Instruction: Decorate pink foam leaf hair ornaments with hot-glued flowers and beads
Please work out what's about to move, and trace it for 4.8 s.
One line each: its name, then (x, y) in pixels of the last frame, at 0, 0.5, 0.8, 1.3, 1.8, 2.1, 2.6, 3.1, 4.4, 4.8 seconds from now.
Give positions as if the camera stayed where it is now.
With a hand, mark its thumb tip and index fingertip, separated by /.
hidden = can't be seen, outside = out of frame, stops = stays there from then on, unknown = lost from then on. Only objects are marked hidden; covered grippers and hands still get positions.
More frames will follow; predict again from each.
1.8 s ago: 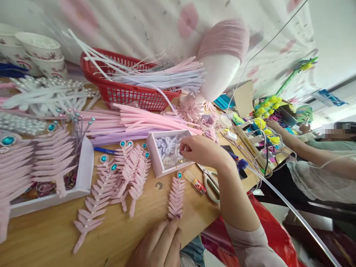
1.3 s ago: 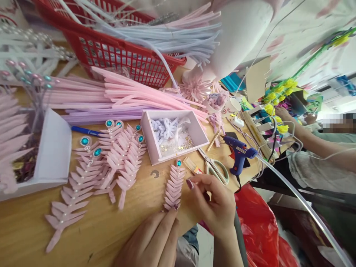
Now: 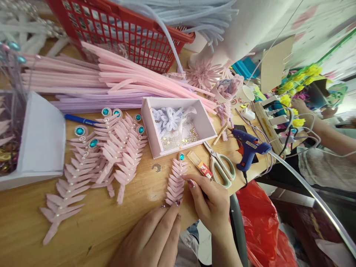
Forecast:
blue hot glue gun: (249, 144) (249, 144) (249, 144) (249, 144) (249, 144) (249, 144) (249, 144) (249, 144) (263, 205) (226, 202)
left hand: (166, 238)/(178, 225) (164, 240)/(178, 226) (165, 234)/(179, 224) (185, 227)/(178, 194) (188, 226)/(179, 194) (187, 226)/(179, 194) (188, 224)/(179, 195) (187, 225)/(180, 195) (171, 237)/(182, 225) (171, 237)/(182, 224)
right hand: (191, 180)/(178, 179) (194, 183)/(184, 182) (250, 158)/(255, 165) (202, 190)/(187, 176) (197, 185)/(184, 173) (196, 185)/(183, 173) (197, 183)/(184, 170) (195, 182)/(183, 171) (254, 212)/(241, 202) (221, 220)/(216, 207)

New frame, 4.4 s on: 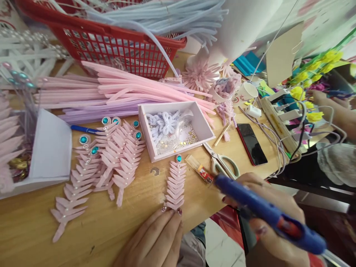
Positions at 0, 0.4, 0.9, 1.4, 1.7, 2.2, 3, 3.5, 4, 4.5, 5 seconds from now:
blue hot glue gun: (264, 210) (224, 206) (220, 203) (219, 204) (219, 204) (226, 209) (243, 223) (238, 221) (222, 210) (219, 209) (221, 214)
left hand: (169, 241)/(181, 229) (169, 241)/(181, 228) (169, 239)/(181, 226) (170, 240)/(181, 226) (170, 240)/(182, 226) (170, 239)/(181, 228) outside outside/(215, 258) (179, 245)/(182, 228) (181, 244)/(183, 226) (181, 242)/(184, 224)
right hand: (250, 218)/(241, 206) (215, 225)/(215, 211) (208, 222)/(212, 208) (209, 221)/(214, 210) (208, 222)/(214, 210) (219, 229)/(220, 219) (222, 228)/(222, 215) (228, 235)/(225, 224) (206, 221)/(219, 220) (205, 218)/(221, 219) (210, 229)/(219, 223)

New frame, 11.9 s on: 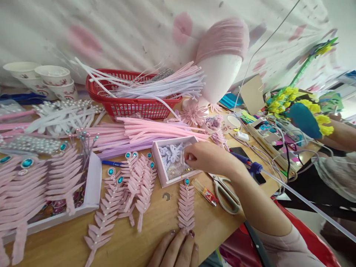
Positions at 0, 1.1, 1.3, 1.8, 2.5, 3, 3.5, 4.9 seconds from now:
right hand: (194, 159)/(191, 164) (195, 204)/(191, 203) (200, 206)/(194, 209) (197, 205)/(187, 203) (199, 157)/(194, 160) (192, 157)/(188, 160) (200, 203)/(197, 207) (202, 207)/(193, 212)

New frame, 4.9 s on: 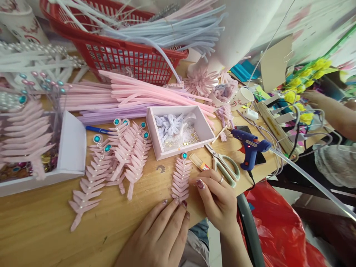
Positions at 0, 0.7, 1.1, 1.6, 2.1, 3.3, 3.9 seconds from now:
right hand: (199, 182)/(188, 186) (196, 133)/(193, 140) (191, 139)/(188, 143) (190, 185)/(185, 187) (193, 185)/(187, 186) (255, 161)/(275, 165) unknown

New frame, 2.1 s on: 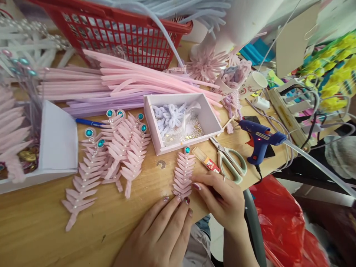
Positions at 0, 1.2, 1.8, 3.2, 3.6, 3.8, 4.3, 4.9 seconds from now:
blue hot glue gun: (261, 136) (261, 136) hidden (233, 202) (235, 205) (237, 208) stops
left hand: (182, 230)/(192, 212) (180, 234)/(192, 217) (182, 229)/(191, 217) (184, 243)/(195, 221) (186, 246)/(196, 222) (185, 242)/(196, 220) stops
right hand: (196, 181)/(189, 183) (268, 155)/(289, 160) unknown

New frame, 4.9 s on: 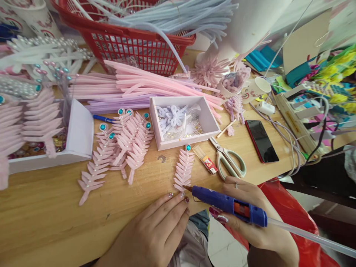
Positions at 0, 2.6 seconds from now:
blue hot glue gun: (228, 203) (279, 137)
right hand: (214, 212)/(224, 213) (201, 121)/(199, 125)

